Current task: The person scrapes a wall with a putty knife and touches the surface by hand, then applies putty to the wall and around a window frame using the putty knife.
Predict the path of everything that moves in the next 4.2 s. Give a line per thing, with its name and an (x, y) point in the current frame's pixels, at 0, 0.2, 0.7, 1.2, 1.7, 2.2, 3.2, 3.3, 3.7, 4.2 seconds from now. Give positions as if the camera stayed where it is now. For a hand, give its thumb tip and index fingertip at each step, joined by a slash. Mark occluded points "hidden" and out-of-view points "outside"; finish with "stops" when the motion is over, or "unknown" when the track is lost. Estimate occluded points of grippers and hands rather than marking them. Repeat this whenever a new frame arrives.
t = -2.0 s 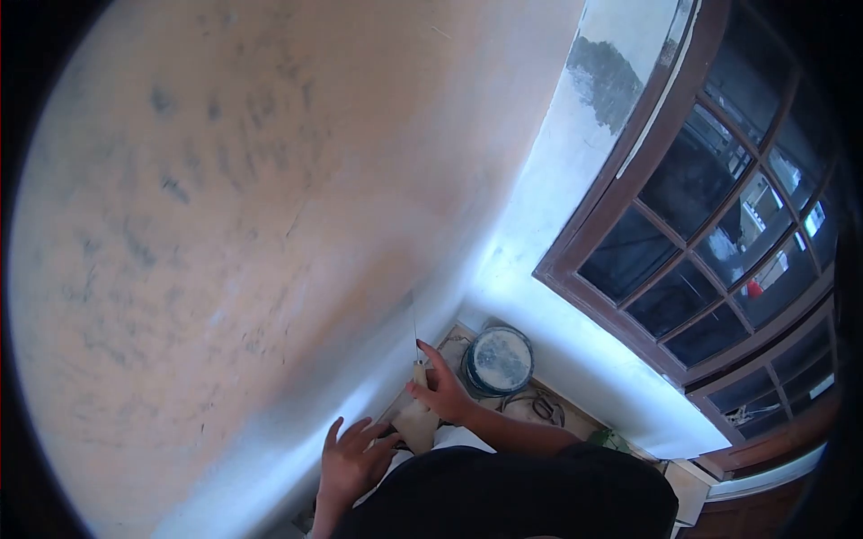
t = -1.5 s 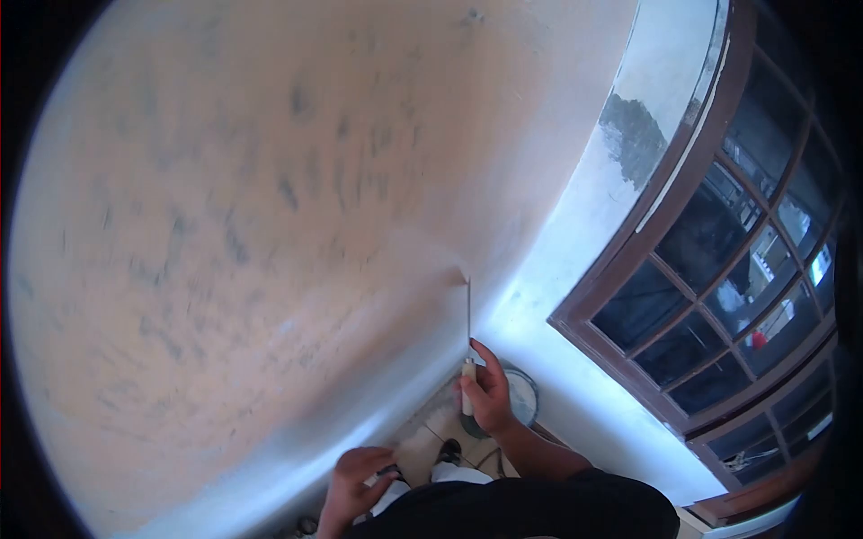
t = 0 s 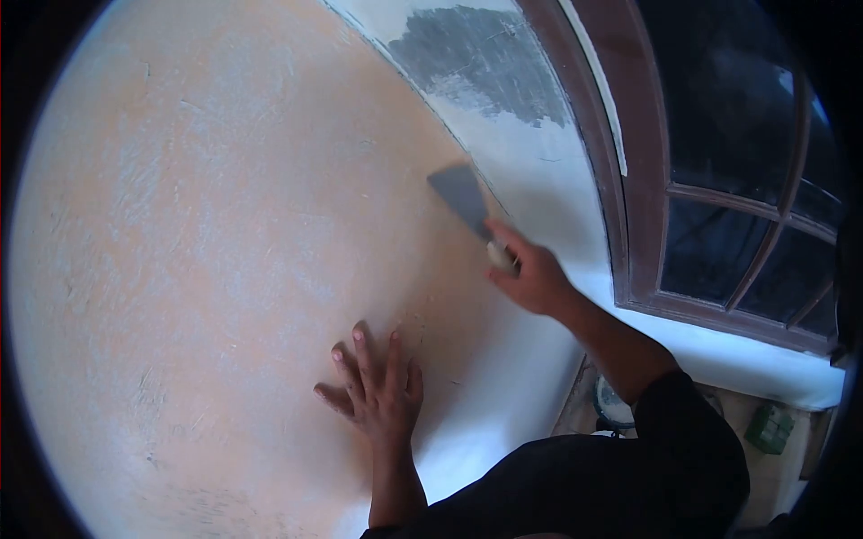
putty knife with pale handle: (477, 218) (510, 182) (492, 118) (461, 114) (466, 115) (467, 131) (463, 140) stops
left hand: (405, 359)/(394, 334) (414, 361)/(404, 341) (450, 319)/(446, 308) (515, 145)/(457, 109) (521, 148)/(456, 118) (513, 141)/(444, 116) (477, 119)/(437, 109) (478, 119)/(438, 108) (482, 132)/(438, 109) (485, 125)/(435, 108)
right hand: (486, 277)/(486, 221) (528, 226)/(527, 174) (538, 149)/(513, 122) (477, 130)/(466, 114) (470, 137)/(460, 120) (470, 153)/(461, 135) (468, 170)/(456, 160) (468, 169)/(456, 162) (478, 162)/(467, 153) (473, 158)/(470, 151)

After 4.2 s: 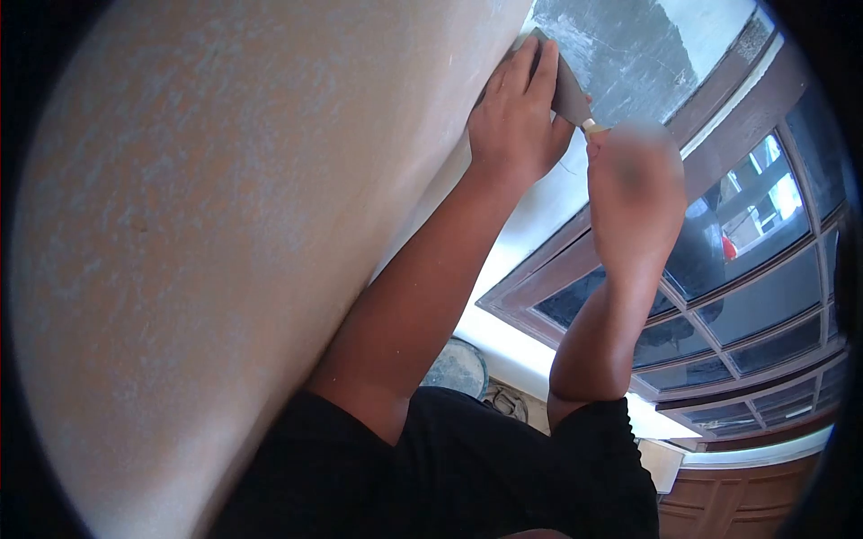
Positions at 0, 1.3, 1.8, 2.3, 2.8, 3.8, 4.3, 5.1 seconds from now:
right hand: (599, 144)/(605, 137) (606, 150)/(609, 138) (608, 149)/(609, 136) (606, 143)/(607, 130) (610, 143)/(612, 132) (611, 147)/(615, 134) (613, 145)/(617, 135) (618, 141)/(619, 127)

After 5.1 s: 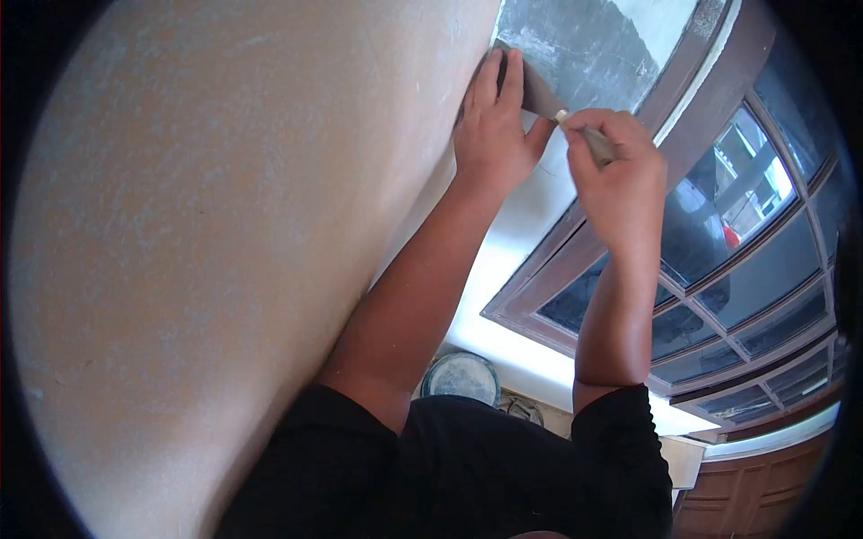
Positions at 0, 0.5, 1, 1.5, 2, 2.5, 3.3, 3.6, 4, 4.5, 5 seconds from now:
left hand: (540, 121)/(510, 55) (547, 117)/(514, 51) (553, 116)/(518, 50) (552, 117)/(519, 51) (539, 113)/(513, 47) (553, 113)/(522, 51) (560, 112)/(522, 55) (554, 113)/(517, 55) (539, 117)/(517, 55) (560, 115)/(516, 56) (558, 118)/(525, 57)
right hand: (579, 137)/(578, 124) (573, 147)/(570, 132) (580, 130)/(583, 119) (592, 121)/(594, 109) (581, 129)/(580, 116) (582, 144)/(585, 130) (576, 142)/(578, 130) (574, 146)/(575, 134) (576, 143)/(578, 135) (579, 140)/(581, 127) (579, 150)/(583, 141)

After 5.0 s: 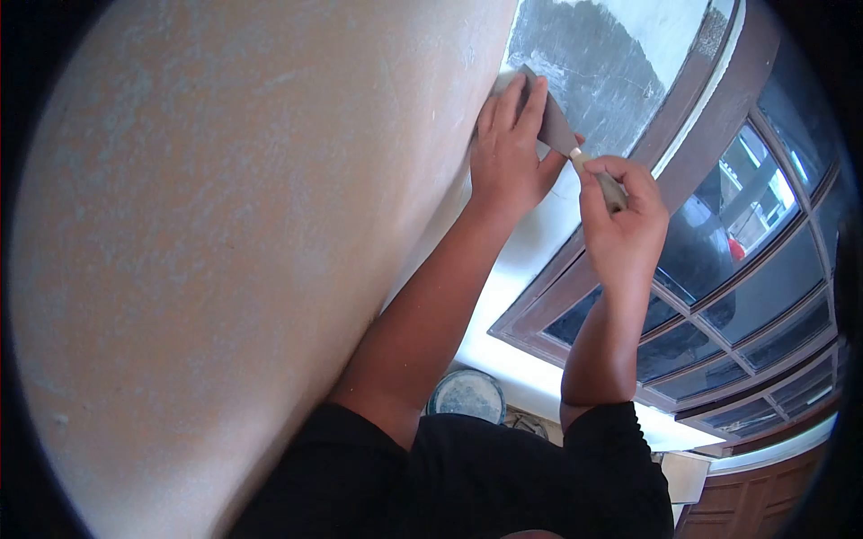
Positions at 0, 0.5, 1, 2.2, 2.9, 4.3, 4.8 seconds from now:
left hand: (567, 142)/(535, 81) (570, 138)/(537, 79) (567, 138)/(533, 80) (570, 138)/(546, 85) (567, 132)/(542, 81) (560, 136)/(533, 88) (548, 134)/(527, 84)

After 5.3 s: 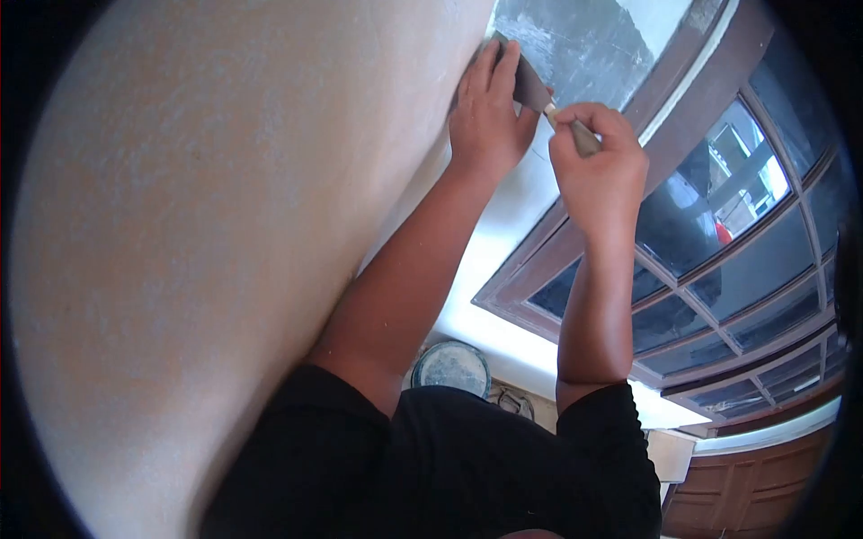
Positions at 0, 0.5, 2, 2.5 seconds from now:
left hand: (533, 101)/(510, 45) (544, 106)/(510, 44) (545, 103)/(511, 52) (555, 105)/(512, 51)
right hand: (568, 125)/(569, 115) (562, 141)/(562, 132) (553, 147)/(555, 135) (567, 137)/(568, 124)

